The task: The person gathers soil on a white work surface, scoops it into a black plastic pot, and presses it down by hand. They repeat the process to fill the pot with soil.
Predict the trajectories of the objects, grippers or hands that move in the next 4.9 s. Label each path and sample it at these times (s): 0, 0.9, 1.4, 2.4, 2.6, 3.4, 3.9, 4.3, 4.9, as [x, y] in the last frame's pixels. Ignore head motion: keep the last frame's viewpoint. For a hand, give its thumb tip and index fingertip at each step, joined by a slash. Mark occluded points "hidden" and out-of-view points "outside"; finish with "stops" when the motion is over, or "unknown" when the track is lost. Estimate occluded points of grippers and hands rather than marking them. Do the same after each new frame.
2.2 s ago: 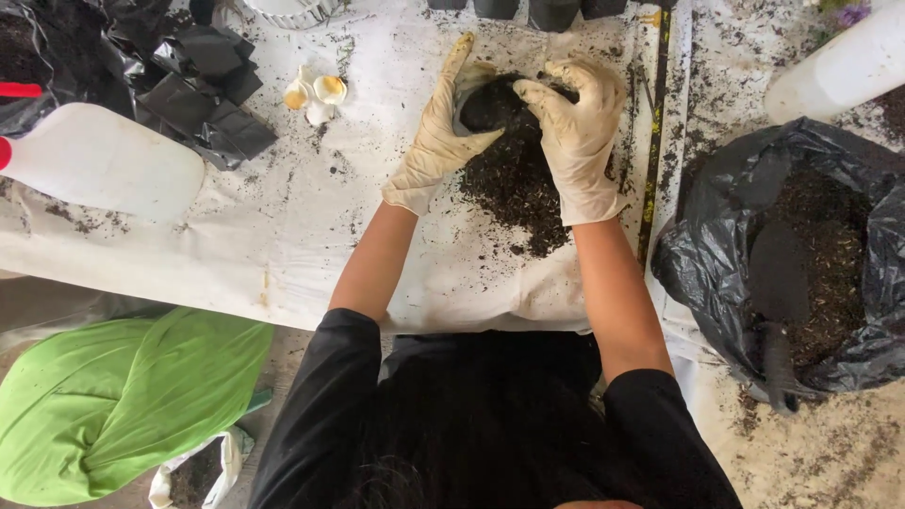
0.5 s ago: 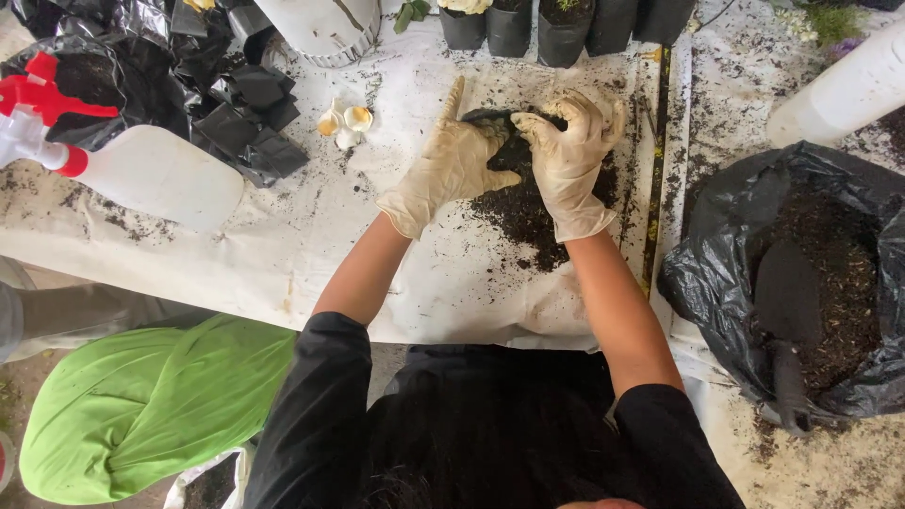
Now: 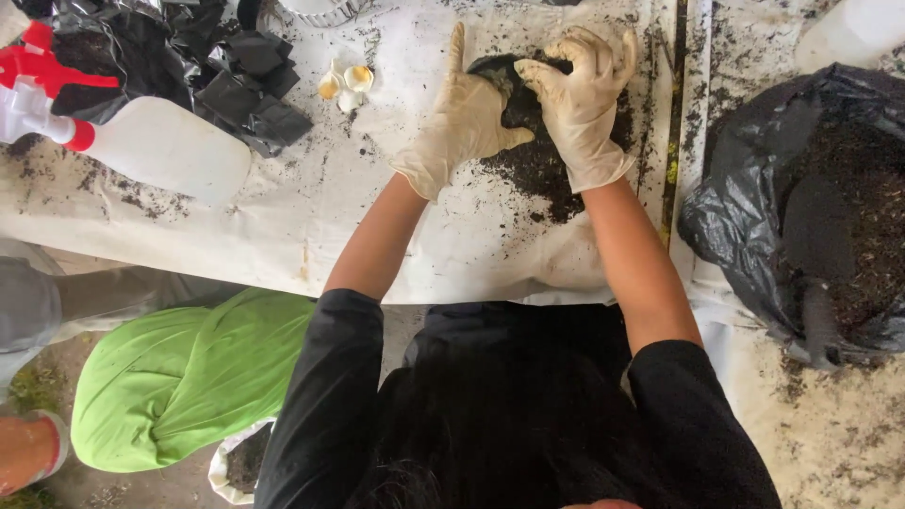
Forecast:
small black plastic nursery pot: [502, 85] [503, 81] [511, 81] [504, 74] [503, 78] [502, 79] [503, 66] stops
left hand: [534, 122]/[483, 103] [532, 104]/[495, 112] [524, 104]/[503, 90] [498, 110]/[496, 98] [494, 116]/[495, 104] [490, 110]/[479, 106] [506, 111]/[494, 100] [525, 116]/[503, 100] [509, 72]/[507, 75]
right hand: [513, 62]/[550, 51] [520, 70]/[559, 48] [534, 57]/[558, 48] [540, 61]/[565, 45] [543, 59]/[557, 49] [526, 56]/[545, 58] [541, 60]/[563, 44] [538, 50]/[557, 48] [579, 59]/[582, 39]

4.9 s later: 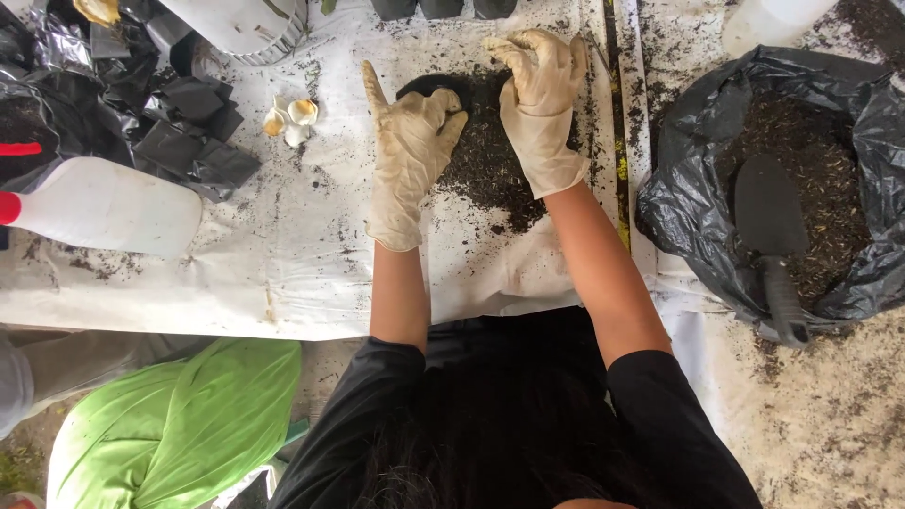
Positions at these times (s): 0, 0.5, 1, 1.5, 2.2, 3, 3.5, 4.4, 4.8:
left hand: [445, 94]/[445, 98] [429, 89]/[426, 57] [432, 54]/[432, 56] [358, 58]/[421, 41] [378, 66]/[397, 64] [370, 58]/[415, 55] [371, 61]/[412, 60] [412, 84]/[408, 40] [472, 91]/[451, 48]
right hand: [515, 74]/[514, 54] [462, 100]/[477, 74] [454, 124]/[460, 94] [466, 100]/[479, 82] [422, 64]/[434, 38] [452, 60]/[430, 34] [457, 174]/[458, 97] [483, 143]/[497, 113] [482, 142]/[495, 111]

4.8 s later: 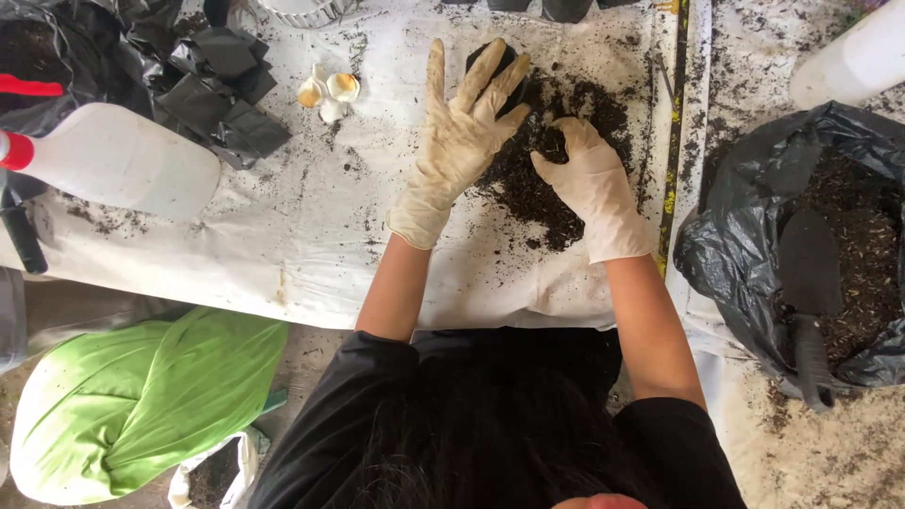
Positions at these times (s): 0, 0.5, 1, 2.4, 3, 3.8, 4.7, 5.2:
left hand: [537, 100]/[533, 55] [436, 143]/[375, 99] [341, 139]/[272, 171] [348, 311]/[292, 252] [389, 368]/[358, 367] [464, 247]/[430, 161] [514, 133]/[465, 38] [514, 128]/[461, 43]
right hand: [534, 153]/[554, 123] [533, 156]/[557, 129] [535, 157]/[559, 128] [531, 156]/[557, 130] [533, 153]/[559, 127] [549, 114]/[576, 39] [507, 82]/[477, 46] [488, 182]/[534, 104]

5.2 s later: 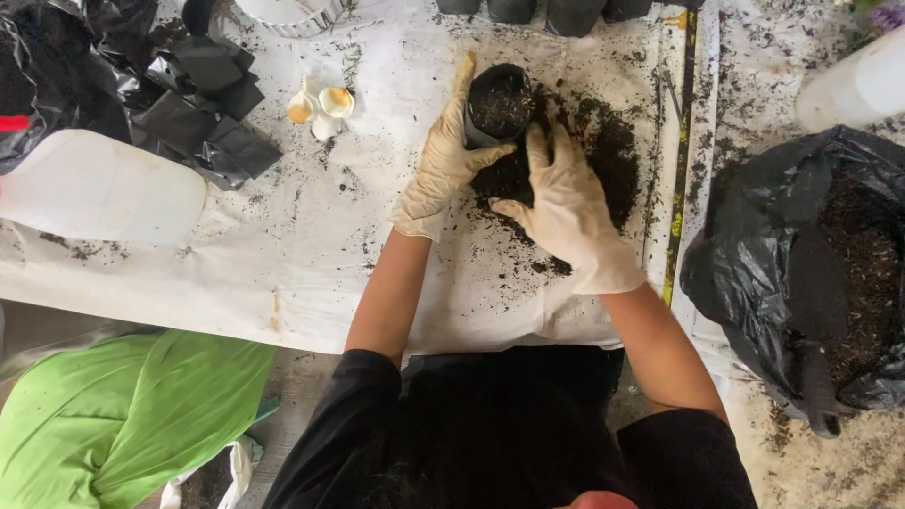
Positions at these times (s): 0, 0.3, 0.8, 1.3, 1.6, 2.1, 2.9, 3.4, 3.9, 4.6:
left hand: [519, 146]/[464, 58] [516, 145]/[463, 57] [516, 148]/[466, 56] [514, 144]/[471, 47] [512, 147]/[470, 48] [516, 162]/[469, 57] [522, 100]/[493, 27] [516, 96]/[501, 37] [512, 106]/[498, 48] [524, 146]/[475, 41]
right hand: [492, 203]/[540, 123] [500, 179]/[529, 167] [541, 142]/[562, 134] [503, 94]/[515, 65] [497, 143]/[501, 95] [474, 152]/[487, 111] [468, 145]/[490, 94] [480, 139]/[497, 92] [482, 137]/[500, 109] [499, 127]/[512, 133]

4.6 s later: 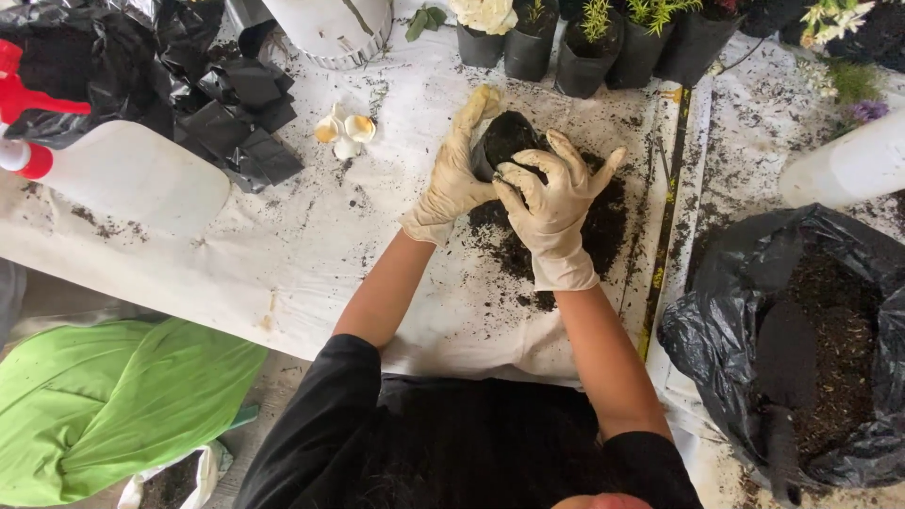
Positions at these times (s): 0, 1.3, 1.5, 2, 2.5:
left hand: [517, 186]/[483, 92] [526, 179]/[528, 165] [528, 175]/[521, 170] [523, 179]/[521, 171] [508, 180]/[512, 169]
right hand: [497, 167]/[508, 174] [538, 149]/[540, 150] [535, 152]/[545, 155] [536, 154]/[539, 152] [546, 154]/[527, 149]

